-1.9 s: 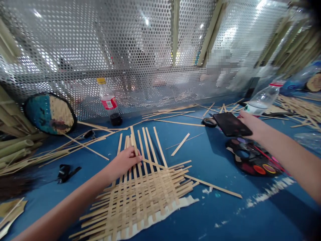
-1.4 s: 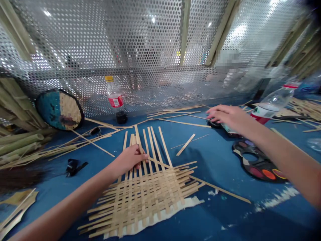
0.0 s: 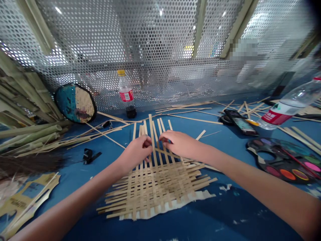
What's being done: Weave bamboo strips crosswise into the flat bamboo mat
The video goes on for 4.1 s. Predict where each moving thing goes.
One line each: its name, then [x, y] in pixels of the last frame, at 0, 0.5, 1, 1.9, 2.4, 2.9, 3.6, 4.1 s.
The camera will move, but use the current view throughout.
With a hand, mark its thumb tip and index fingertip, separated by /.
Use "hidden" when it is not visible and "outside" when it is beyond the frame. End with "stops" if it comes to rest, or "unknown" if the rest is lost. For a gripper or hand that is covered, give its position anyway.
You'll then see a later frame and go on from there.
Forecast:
long thin bamboo strip: [185, 159] [186, 151] [185, 152] [184, 152] [184, 151] [178, 152] stops
left hand: [152, 149]/[153, 145] [145, 158]/[149, 149] [144, 150]/[144, 144] [144, 155]/[146, 152] [143, 160]/[148, 152] [137, 160]/[138, 153] [143, 152]/[138, 152] [132, 159]/[131, 157]
right hand: [166, 143]/[161, 144] [156, 152]/[152, 154] [153, 158]/[151, 158] [155, 155]/[152, 157] [156, 152]/[152, 153] [153, 156]/[148, 152] [154, 155]/[152, 157] [155, 154]/[153, 156]

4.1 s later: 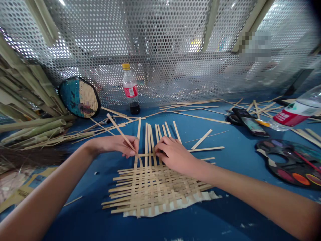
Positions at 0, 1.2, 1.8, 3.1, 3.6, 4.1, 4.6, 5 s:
long thin bamboo strip: [182, 152] [161, 157] [164, 157] [164, 163] stops
left hand: [136, 156]/[136, 155] [125, 164]/[122, 167] [153, 171]/[152, 160] [155, 171]/[155, 166] [156, 180]/[158, 165] [164, 199]/[164, 167] [137, 168]/[138, 167] [132, 166]/[126, 172]
right hand: [159, 152]/[157, 154] [189, 150]/[185, 156] [179, 156]/[172, 152] [167, 168]/[169, 167] [173, 161]/[168, 164] [169, 187]/[160, 164] [195, 146]/[195, 152] [202, 154]/[207, 159]

